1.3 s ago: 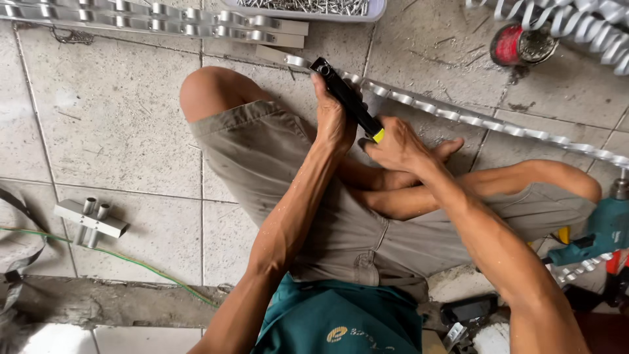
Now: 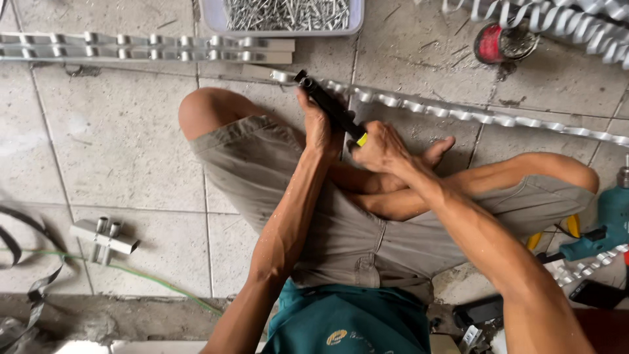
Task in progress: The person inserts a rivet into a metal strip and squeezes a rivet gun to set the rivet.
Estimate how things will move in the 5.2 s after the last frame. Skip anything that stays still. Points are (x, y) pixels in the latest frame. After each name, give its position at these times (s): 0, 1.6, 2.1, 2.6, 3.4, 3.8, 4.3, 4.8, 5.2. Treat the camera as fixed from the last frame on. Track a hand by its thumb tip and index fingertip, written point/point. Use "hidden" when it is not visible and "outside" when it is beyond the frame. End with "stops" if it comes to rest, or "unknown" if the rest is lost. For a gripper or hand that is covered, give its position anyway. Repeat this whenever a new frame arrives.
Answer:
black rivet gun with yellow handles: (332, 108) (346, 133) (363, 124) (394, 143) (442, 138) (360, 121) (337, 118) (328, 114) (339, 112)
metal bar with wavy aluminium strip: (452, 113) (449, 99) (449, 99) (449, 99) (450, 100) (437, 107) (419, 111) (426, 113) (439, 107)
small silver rivet: hidden hidden hidden (458, 152) (393, 93) (318, 91) hidden hidden hidden
left hand: (296, 82)/(331, 98) (364, 156)/(342, 155) (365, 148)/(345, 133) (388, 164)/(371, 148) (310, 103)/(316, 69) (309, 91)/(307, 84) (308, 86)/(299, 94) (303, 90)/(334, 100) (308, 79)/(339, 97)

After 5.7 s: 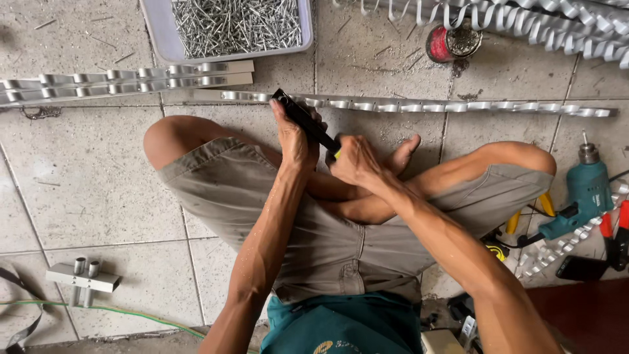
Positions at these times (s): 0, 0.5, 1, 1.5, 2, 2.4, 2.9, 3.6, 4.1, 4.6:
black rivet gun with yellow handles: (308, 122) (309, 125) (311, 128) (310, 123) (359, 111) (336, 169) (269, 151) (333, 156) (389, 131) (337, 127)
metal bar with wavy aluminium strip: (403, 107) (408, 106) (410, 107) (414, 108) (416, 106) (416, 106) (416, 106) (416, 106) (416, 106) (401, 104)
small silver rivet: hidden hidden hidden hidden hidden hidden hidden hidden (351, 56) (297, 107)
left hand: (270, 98)/(304, 109) (268, 99)/(302, 109) (266, 102)/(301, 110) (262, 103)/(309, 100) (368, 123)/(357, 128) (342, 192)/(334, 171) (296, 172)/(268, 171) (340, 175)/(319, 158) (367, 146)/(357, 86) (298, 105)/(292, 101)
right hand: (329, 162)/(340, 159) (329, 167)/(341, 160) (327, 164)/(349, 165) (328, 153)/(342, 158) (384, 153)/(422, 168) (224, 20)/(224, 33) (256, 21)/(257, 24) (359, 160)/(357, 147) (353, 176)/(355, 146) (336, 147)/(346, 139)

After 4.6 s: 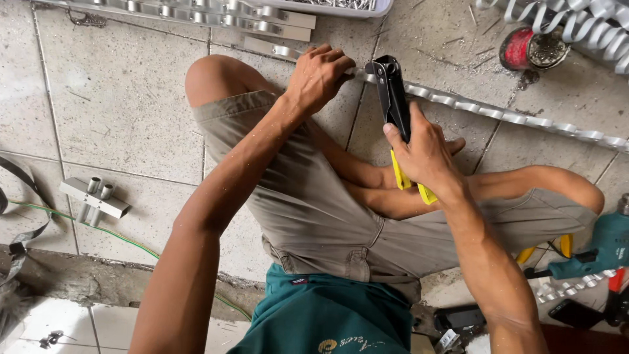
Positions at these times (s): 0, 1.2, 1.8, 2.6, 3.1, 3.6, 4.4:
black rivet gun with yellow handles: (395, 106) (352, 99) (356, 98) (358, 96) (360, 102) (379, 107) (335, 162)
metal bar with wavy aluminium strip: (452, 102) (438, 94) (440, 94) (445, 93) (447, 95) (450, 92) (423, 88)
left hand: (356, 74)/(350, 68) (333, 57)/(358, 83) (332, 54)/(365, 79) (325, 57)/(360, 82) (329, 57)/(365, 81) (348, 66)/(392, 87) (341, 190)/(326, 190)
right hand: (389, 127)/(400, 121) (356, 146)/(374, 121) (370, 138)/(378, 135) (366, 140)/(373, 139) (367, 142)/(375, 140) (370, 146)/(378, 161) outside

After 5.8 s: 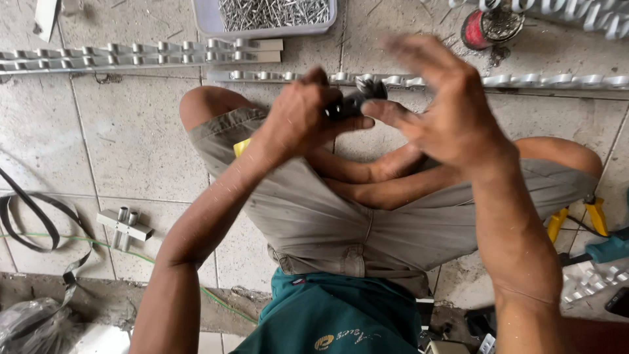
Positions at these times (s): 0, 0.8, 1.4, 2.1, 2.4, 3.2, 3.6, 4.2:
black rivet gun with yellow handles: (344, 106) (354, 99) (339, 88) (334, 99) (337, 99) (334, 103) (336, 100) (337, 98)
small silver rivet: (366, 82) (317, 77) hidden hidden hidden hidden hidden hidden
left hand: (369, 123)/(335, 112) (322, 82)/(317, 75) (304, 85)/(301, 67) (303, 69)/(336, 86) (301, 68)/(334, 85) (301, 74)/(336, 87) (300, 71)/(334, 85) (299, 67)/(331, 91)
right hand: (370, 109)/(383, 51) (350, 117)/(365, 110) (343, 107)/(345, 68) (350, 136)/(358, 140) (345, 140)/(363, 120) (353, 139)/(364, 144) (341, 146)/(364, 120) (360, 146)/(366, 138)

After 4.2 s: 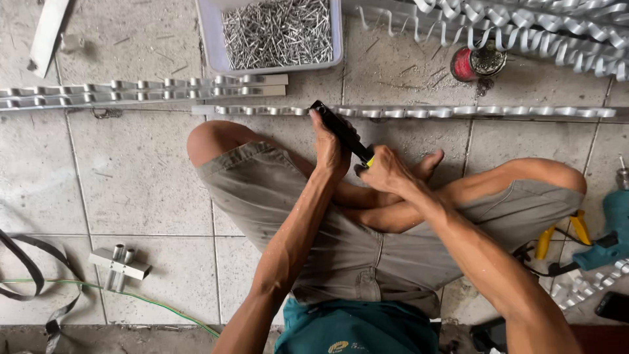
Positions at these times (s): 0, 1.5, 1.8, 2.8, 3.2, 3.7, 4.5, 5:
black rivet gun with yellow handles: (343, 133) (327, 176) (327, 145) (383, 139) (402, 138) (362, 136) (329, 134) (339, 134)
metal bar with wavy aluminium strip: (408, 112) (395, 117) (395, 117) (395, 117) (382, 117) (388, 118) (375, 113) (377, 109)
small silver rivet: hidden hidden hidden (331, 108) (355, 102) (325, 117) hidden hidden
left hand: (309, 108)/(340, 128) (341, 190)/(322, 171) (346, 164)/(320, 163) (418, 155)/(397, 130) (338, 129)/(335, 109) (336, 120)/(327, 115) (311, 117)/(342, 125) (313, 108)/(340, 125)
right hand: (365, 176)/(369, 168) (318, 48)/(319, 54) (327, 43)/(331, 53) (384, 193)/(405, 116) (388, 160)/(395, 142) (360, 151)/(370, 138) (352, 163)/(341, 104) (358, 172)/(366, 174)

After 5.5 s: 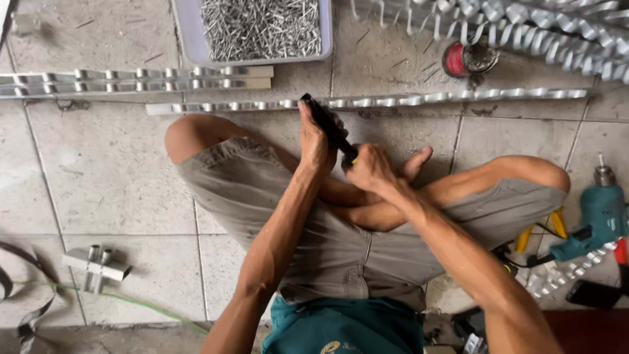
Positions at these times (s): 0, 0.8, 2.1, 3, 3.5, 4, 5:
black rivet gun with yellow handles: (329, 128) (331, 131) (374, 118) (305, 159) (350, 144) (352, 148) (356, 128)
metal bar with wavy aluminium strip: (371, 101) (382, 100) (348, 105) (348, 105) (348, 105) (348, 105) (368, 101)
small silver rivet: hidden hidden hidden hidden (404, 133) (368, 127) (315, 104)
left hand: (294, 97)/(325, 115) (292, 97)/(325, 112) (381, 145)/(376, 144) (324, 182)/(301, 179) (348, 165)/(330, 149) (361, 164)/(341, 154) (316, 105)/(315, 99)
right hand: (342, 163)/(351, 161) (348, 162)/(365, 168) (392, 53)/(393, 54) unknown

